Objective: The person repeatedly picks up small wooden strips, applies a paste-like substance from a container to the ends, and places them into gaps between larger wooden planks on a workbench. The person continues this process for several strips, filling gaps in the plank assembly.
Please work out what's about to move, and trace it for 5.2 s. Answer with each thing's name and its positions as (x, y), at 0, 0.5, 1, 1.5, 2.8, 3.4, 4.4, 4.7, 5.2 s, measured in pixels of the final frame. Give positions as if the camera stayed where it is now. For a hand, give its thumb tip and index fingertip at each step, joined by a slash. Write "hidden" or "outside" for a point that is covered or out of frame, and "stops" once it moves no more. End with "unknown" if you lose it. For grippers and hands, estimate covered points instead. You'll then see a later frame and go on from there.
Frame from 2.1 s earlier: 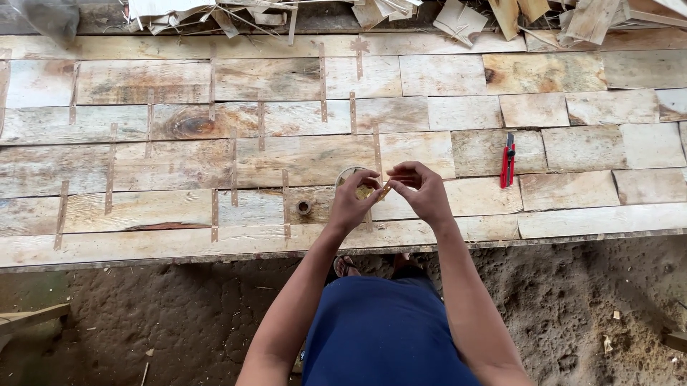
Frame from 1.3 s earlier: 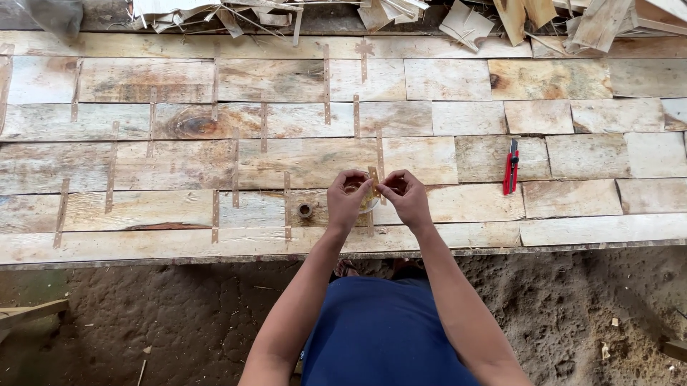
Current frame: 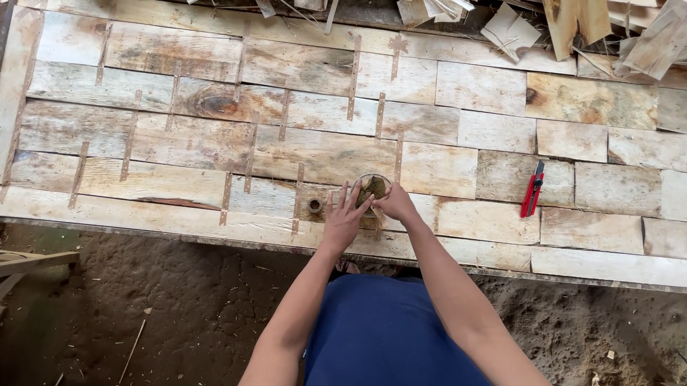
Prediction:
brown perforated tape strip: (371, 202) (372, 203) (391, 203) (403, 210) (412, 204) (422, 218) (421, 214) (421, 219) (426, 218)
left hand: (350, 216)/(373, 198) (351, 212)/(369, 196) (379, 202)/(382, 194) (363, 204)/(362, 204) (409, 203)/(404, 189) (420, 220)/(418, 211) (417, 212)/(412, 192) (418, 215)/(414, 194) (419, 218)/(408, 189)
right hand: (372, 205)/(385, 195) (379, 208)/(390, 196) (401, 208)/(412, 201) (419, 212)/(430, 209) (427, 195)/(427, 192) (437, 195)/(434, 195) (428, 211)/(441, 199) (425, 218)/(436, 204) (431, 217)/(449, 210)

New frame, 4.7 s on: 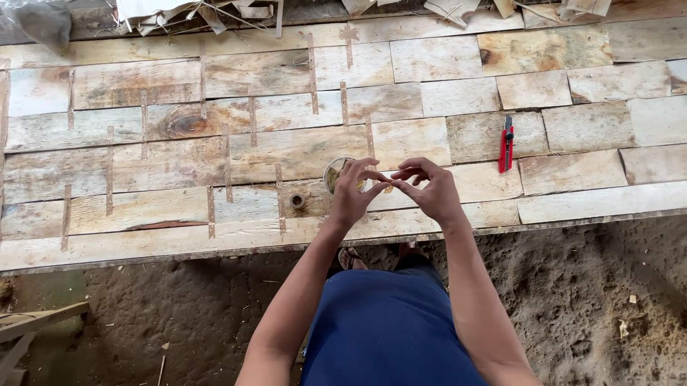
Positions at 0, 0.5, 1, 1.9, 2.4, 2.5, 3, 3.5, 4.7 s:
brown perforated tape strip: (390, 187) (395, 185) (390, 180) (408, 186) (425, 188) (425, 191) (423, 189) stops
left hand: (387, 184)/(378, 165) (390, 187)/(374, 163) (384, 195)/(380, 176) (396, 209)/(394, 192) (418, 226)/(409, 206) (421, 226)/(410, 208) (423, 218)/(410, 212) (423, 215)/(411, 212) (426, 212)/(412, 211)
right hand: (392, 184)/(399, 168) (397, 182)/(412, 172) (397, 178)/(418, 156) (422, 173)/(443, 152) (436, 163)/(446, 145) (435, 165)/(444, 146) (423, 162)/(426, 148) (417, 162)/(419, 148) (417, 162)/(417, 149)

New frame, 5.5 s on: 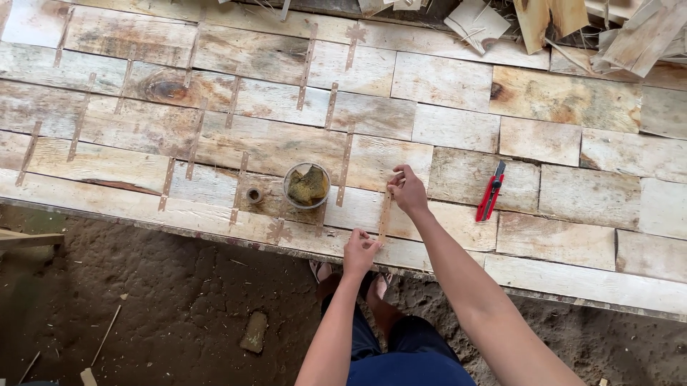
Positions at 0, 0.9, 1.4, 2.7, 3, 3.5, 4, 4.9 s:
left hand: (380, 244)/(370, 240) (380, 244)/(370, 241) (381, 245)/(370, 242) (380, 247)/(371, 244) (380, 248)/(371, 244) (374, 240)/(370, 240) (370, 244)/(372, 240) (373, 265)/(382, 246)
right hand: (389, 189)/(393, 172) (385, 184)/(399, 172) (385, 190)/(402, 192) (381, 220)/(400, 207) (380, 227)/(401, 212) (379, 238)/(398, 214) (378, 241)/(396, 216) (383, 239)/(381, 217)

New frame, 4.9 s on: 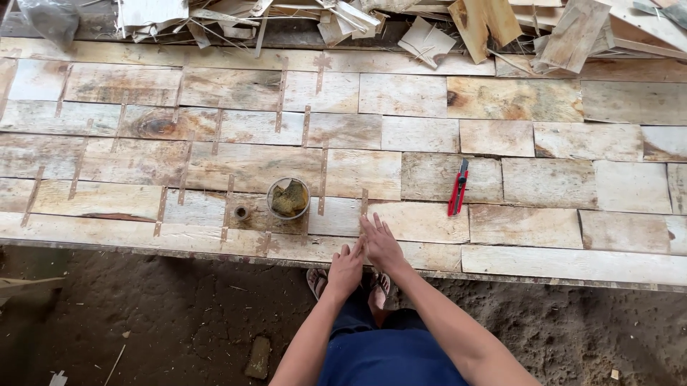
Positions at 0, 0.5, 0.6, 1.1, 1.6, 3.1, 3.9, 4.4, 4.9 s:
small brown tape roll: (240, 212) (240, 212) (240, 212) (240, 212) (240, 212) (248, 176) (267, 155) (271, 156) (270, 162)
round plastic container with sponge: (288, 198) (288, 198) (288, 198) (288, 198) (288, 198) (293, 197) (299, 178) stops
left hand: (357, 265)/(364, 246) (361, 258)/(366, 253) (361, 256)/(365, 251) (362, 255)/(362, 255) (313, 228)/(293, 238) (257, 191)/(255, 172) (277, 168)/(277, 143) (279, 169)/(278, 141) (284, 174)/(278, 153)
right hand: (362, 238)/(359, 218) (353, 223)/(361, 203) (353, 224)/(361, 203) (359, 224)/(365, 204) (353, 214)/(367, 197) (309, 203)/(312, 205) (308, 169)/(312, 170) (285, 164)/(292, 145) (285, 169)/(293, 154)

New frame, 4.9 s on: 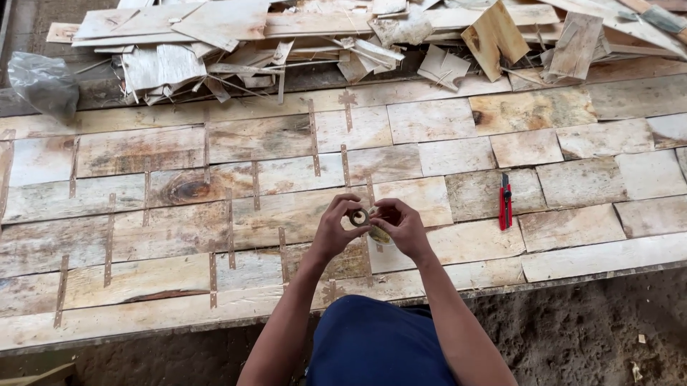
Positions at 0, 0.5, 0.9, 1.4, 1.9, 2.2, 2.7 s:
left hand: (372, 226)/(362, 206) (366, 215)/(372, 219) (369, 217)/(366, 232) (367, 224)/(367, 233) (370, 222)/(367, 234) (368, 222)/(368, 235) (364, 223)/(361, 238)
right hand: (370, 221)/(374, 204) (372, 217)/(378, 202) (374, 216)/(382, 199) (377, 214)/(390, 196) (382, 210)/(394, 199) (384, 207)/(397, 197) (387, 206)/(399, 197)

